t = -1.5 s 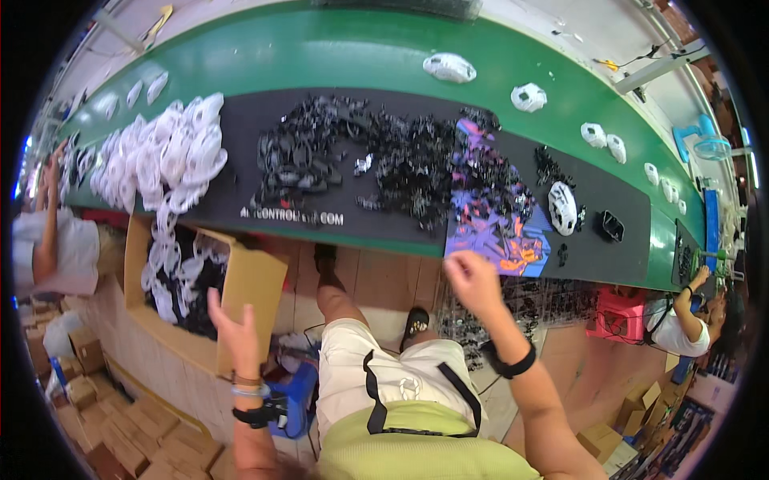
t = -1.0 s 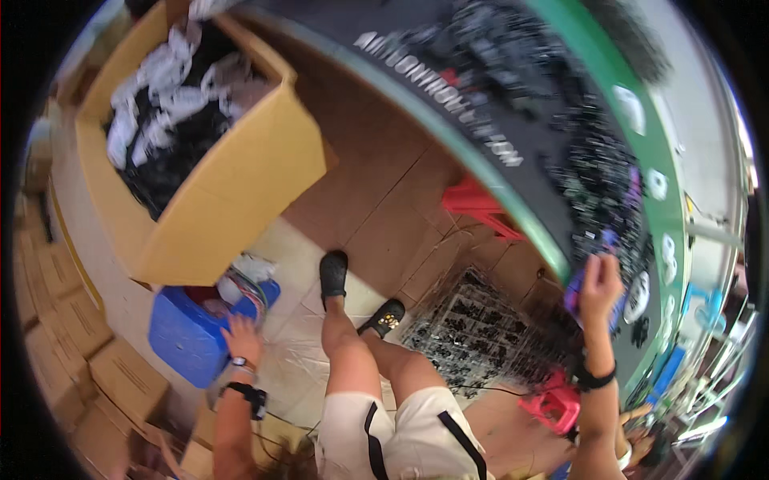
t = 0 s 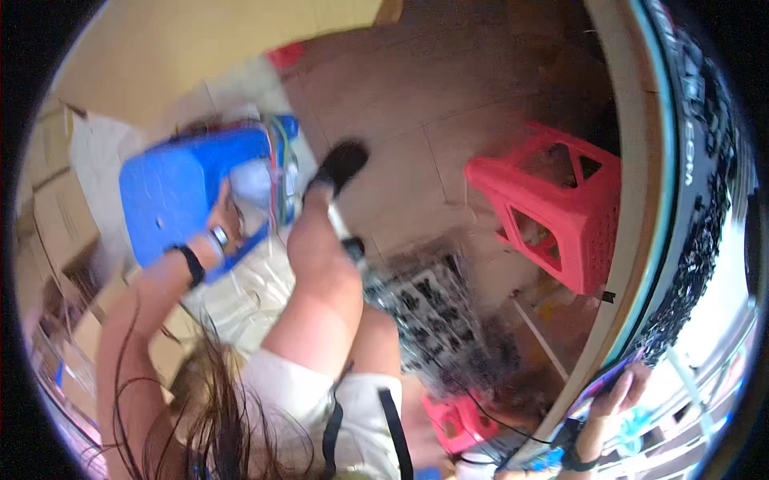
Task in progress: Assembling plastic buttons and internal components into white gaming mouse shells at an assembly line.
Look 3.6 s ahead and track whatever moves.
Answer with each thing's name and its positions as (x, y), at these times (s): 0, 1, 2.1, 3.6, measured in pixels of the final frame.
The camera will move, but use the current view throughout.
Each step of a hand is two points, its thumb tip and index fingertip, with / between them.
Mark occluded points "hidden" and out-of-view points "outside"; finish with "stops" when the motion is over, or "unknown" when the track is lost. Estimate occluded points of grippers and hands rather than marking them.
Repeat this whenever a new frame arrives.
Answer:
white mouse shell: (703, 201) (703, 201) hidden (665, 445)
left hand: (236, 244)/(230, 218) (439, 49)/(422, 37) (491, 109)/(514, 95) (191, 123)/(189, 121)
right hand: (628, 374)/(625, 372) (561, 364)/(562, 376) unknown

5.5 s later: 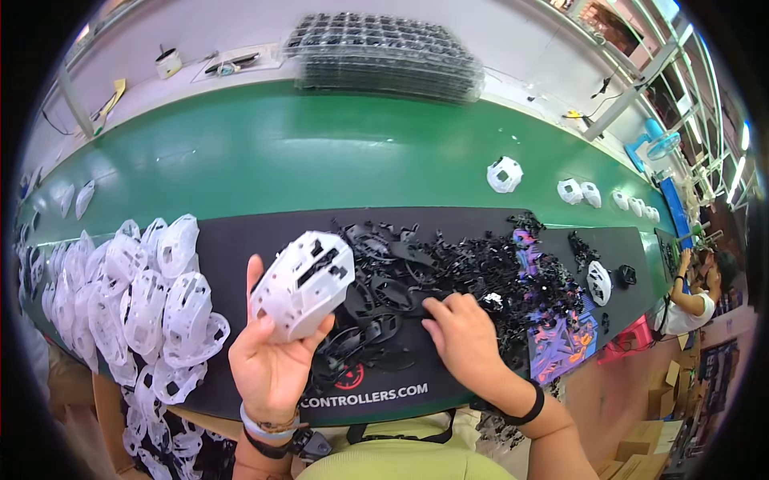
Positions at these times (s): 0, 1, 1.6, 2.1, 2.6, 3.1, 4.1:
white mouse shell: (302, 286) (325, 287) (328, 271) (202, 374) (105, 340) (105, 340) hidden
white mouse shell: (503, 174) (503, 174) (503, 174) (498, 169) (328, 252) (123, 430) hidden
left hand: (268, 323)/(262, 261) (310, 309)/(306, 271) (313, 292)/(308, 264) (170, 409)/(152, 381) (127, 418)/(111, 405) (123, 441)/(110, 428) (313, 355)/(309, 333)
right hand: (436, 324)/(435, 304) (523, 229)/(526, 202) (524, 253)/(523, 238) (484, 149)/(489, 142) (260, 257)/(256, 218) (298, 411)/(278, 359) (533, 283)/(535, 246)

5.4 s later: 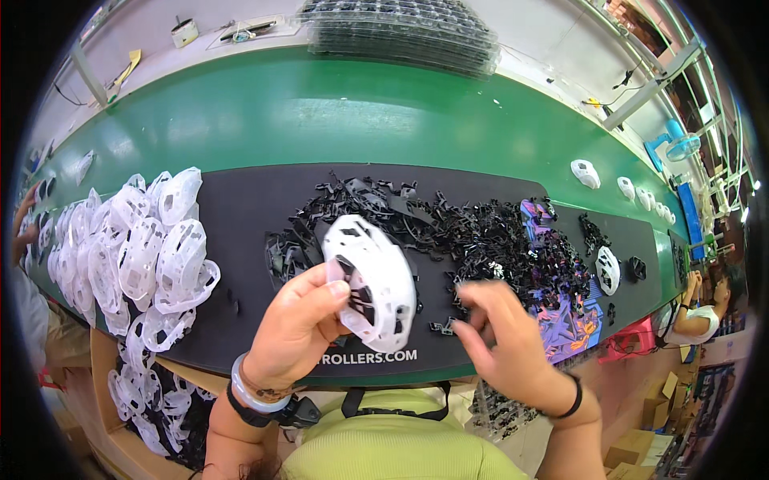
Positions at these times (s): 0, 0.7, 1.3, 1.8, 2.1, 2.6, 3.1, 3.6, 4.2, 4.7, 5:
white mouse shell: (370, 282) (290, 253) (276, 243) (274, 260) (312, 254) (379, 276) (404, 275) (393, 308) (328, 250) (322, 246) (369, 265)
black side button strip: hidden hidden hidden hidden (400, 190) (339, 236) (340, 273) (312, 257) (282, 239) (290, 219) (333, 238)
left hand: (346, 283)/(371, 270) (282, 273)/(276, 232) (251, 243)/(247, 214) (235, 257)/(233, 221) (271, 257)/(269, 222) (325, 279)/(321, 231) (349, 301)/(359, 248) (354, 314)/(361, 306) (309, 271)/(292, 218) (302, 253)/(307, 235) (334, 269)/(353, 251)
right hand: (457, 328)/(453, 293) (423, 294)/(427, 277) (433, 218)/(421, 198) (403, 210)/(393, 193) (406, 191)/(401, 181) (369, 255)/(351, 227) (363, 307)/(364, 280) (359, 324)/(365, 259) (475, 260)/(473, 234) (453, 327)/(446, 305) (464, 303)/(467, 289)

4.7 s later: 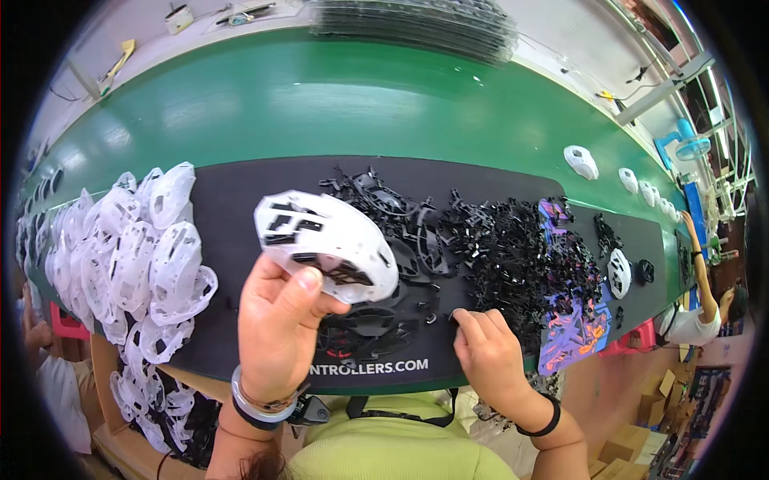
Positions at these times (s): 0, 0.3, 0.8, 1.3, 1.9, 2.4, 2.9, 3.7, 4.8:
white mouse shell: (326, 245) (369, 268) (380, 265) (364, 259) (360, 258) (351, 243) (326, 255) (382, 265) (364, 297)
black side button strip: (292, 233) (342, 251) (355, 252) (338, 256) (338, 254) (329, 253) (300, 243) (382, 270) (347, 302)
small black plastic button: (455, 317) (471, 316) (387, 291) (365, 306) (359, 281) (350, 283) hidden hidden hidden
black side grip panel: hidden hidden hidden hidden hidden hidden (338, 331) (374, 294) (353, 312)
left hand: (308, 272)/(312, 250) (344, 288)/(364, 266) (345, 282)/(378, 263) (347, 283)/(355, 254) (354, 290)/(353, 255) (340, 290)/(336, 258) (322, 287)/(322, 256) (390, 315)/(397, 279) (345, 319)/(361, 288)
right hand: (464, 333)/(458, 312) (480, 317)/(485, 303) (389, 330)/(399, 305) (389, 331)/(377, 314) (383, 290)/(377, 229) (371, 297)/(379, 202) (380, 331)/(367, 309) (424, 301)/(419, 279) (396, 355)/(389, 283)

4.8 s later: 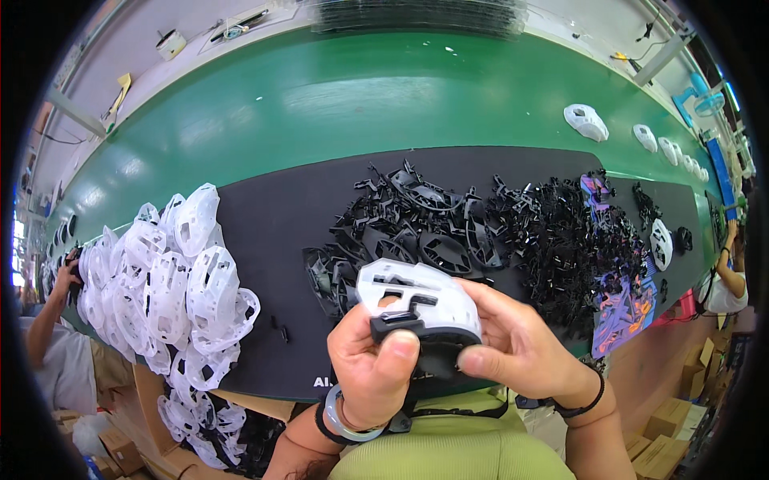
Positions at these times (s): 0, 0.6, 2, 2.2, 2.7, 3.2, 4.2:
white mouse shell: (418, 302) (447, 266) (355, 99) stops
white mouse shell: (586, 121) (586, 121) (443, 312) (346, 289) (460, 283) (481, 300) (513, 353)
black side grip panel: (427, 342) (405, 323) (289, 109) stops
left hand: (404, 332)/(415, 293) (367, 254)/(428, 236) (422, 309)/(434, 261) (297, 305)/(312, 259) (350, 286)/(379, 245) (401, 303)/(409, 264) (466, 361)/(477, 293)
right hand: (460, 361)/(442, 283) (443, 330)/(441, 244) (476, 342)/(486, 231) (590, 320)/(593, 312) (608, 346)/(610, 337) (546, 289)/(554, 276) (570, 286)/(580, 282)

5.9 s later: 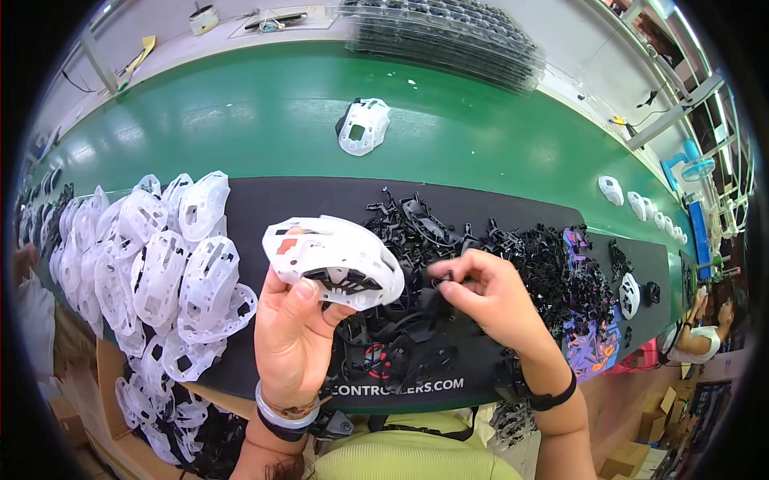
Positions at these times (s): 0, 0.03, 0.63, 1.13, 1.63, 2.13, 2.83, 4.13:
white mouse shell: (333, 260) (334, 263) (448, 306) (458, 298) (467, 313) (457, 316) (350, 270) (429, 306)
black side button strip: (442, 281) (450, 279) (478, 311) (473, 343) (463, 325) (450, 329) (308, 272) (424, 295)
left hand: (302, 285)/(299, 232) (301, 283)/(302, 234) (439, 333)/(440, 309) (445, 334)/(449, 305) (445, 342)/(453, 299) (439, 332)/(447, 305) (329, 311)/(316, 256) (424, 323)/(445, 312)
right hand: (445, 285)/(450, 283) (450, 286)/(456, 283) (481, 327)/(478, 280) (495, 330)/(496, 310) (469, 327)/(490, 321) (471, 332)/(482, 271) (542, 357)/(545, 345) (469, 333)/(467, 316)

